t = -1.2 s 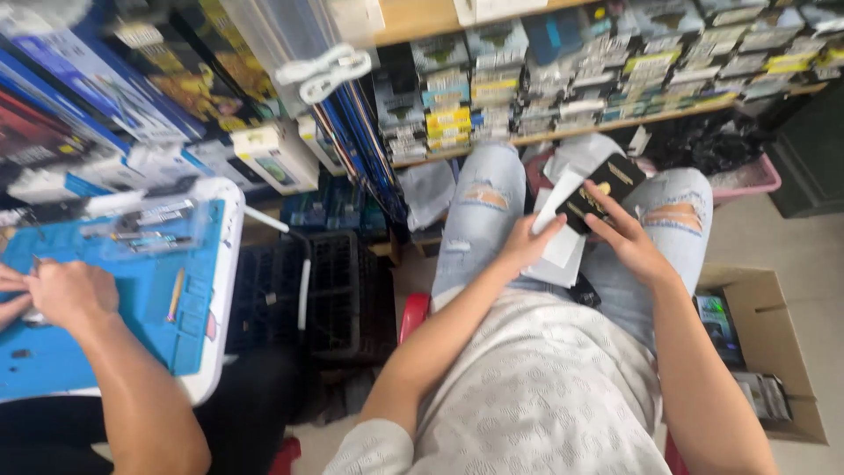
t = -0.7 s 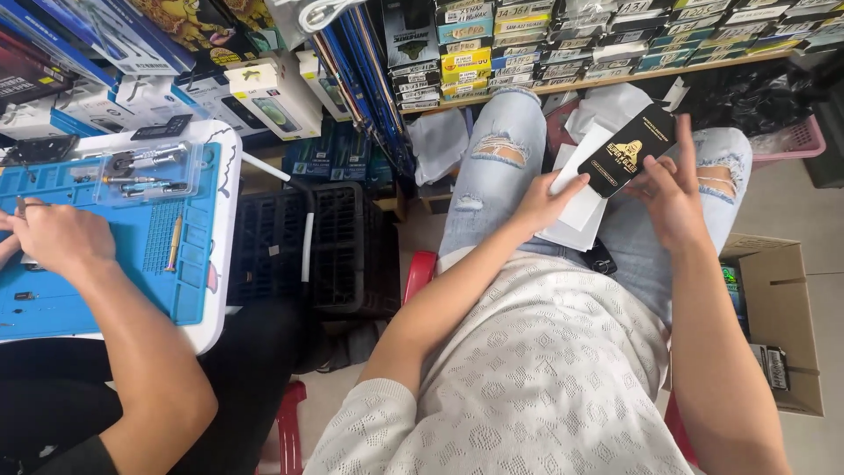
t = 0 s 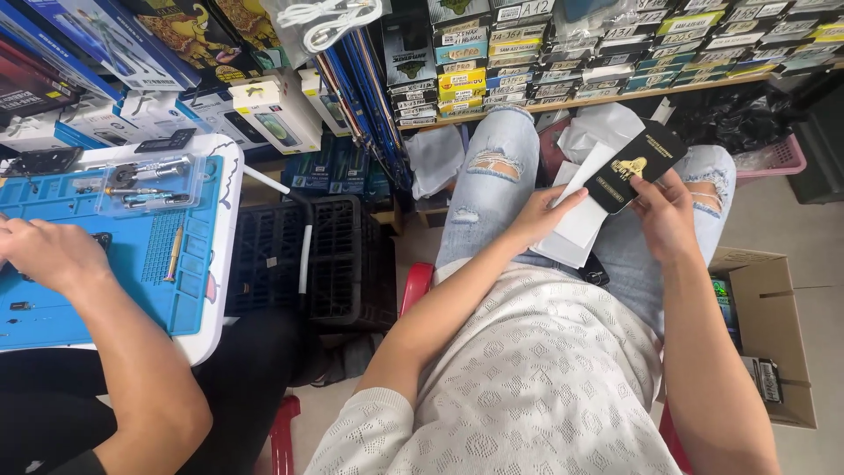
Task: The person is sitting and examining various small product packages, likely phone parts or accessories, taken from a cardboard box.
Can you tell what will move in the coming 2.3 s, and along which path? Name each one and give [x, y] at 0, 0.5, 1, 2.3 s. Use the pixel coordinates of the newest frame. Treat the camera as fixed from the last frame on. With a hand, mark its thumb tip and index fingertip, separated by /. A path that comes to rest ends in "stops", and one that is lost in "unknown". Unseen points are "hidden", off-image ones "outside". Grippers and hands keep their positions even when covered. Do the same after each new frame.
black screen protector with gold logo: [634, 166] [619, 176] [673, 157] [629, 171]
left hand: [585, 192]/[595, 191] [573, 183]/[581, 202] [586, 199]/[578, 213] [589, 201]/[590, 209]
right hand: [635, 179]/[638, 163] [619, 187]/[620, 171] [676, 167]/[686, 176] [643, 175]/[663, 146]

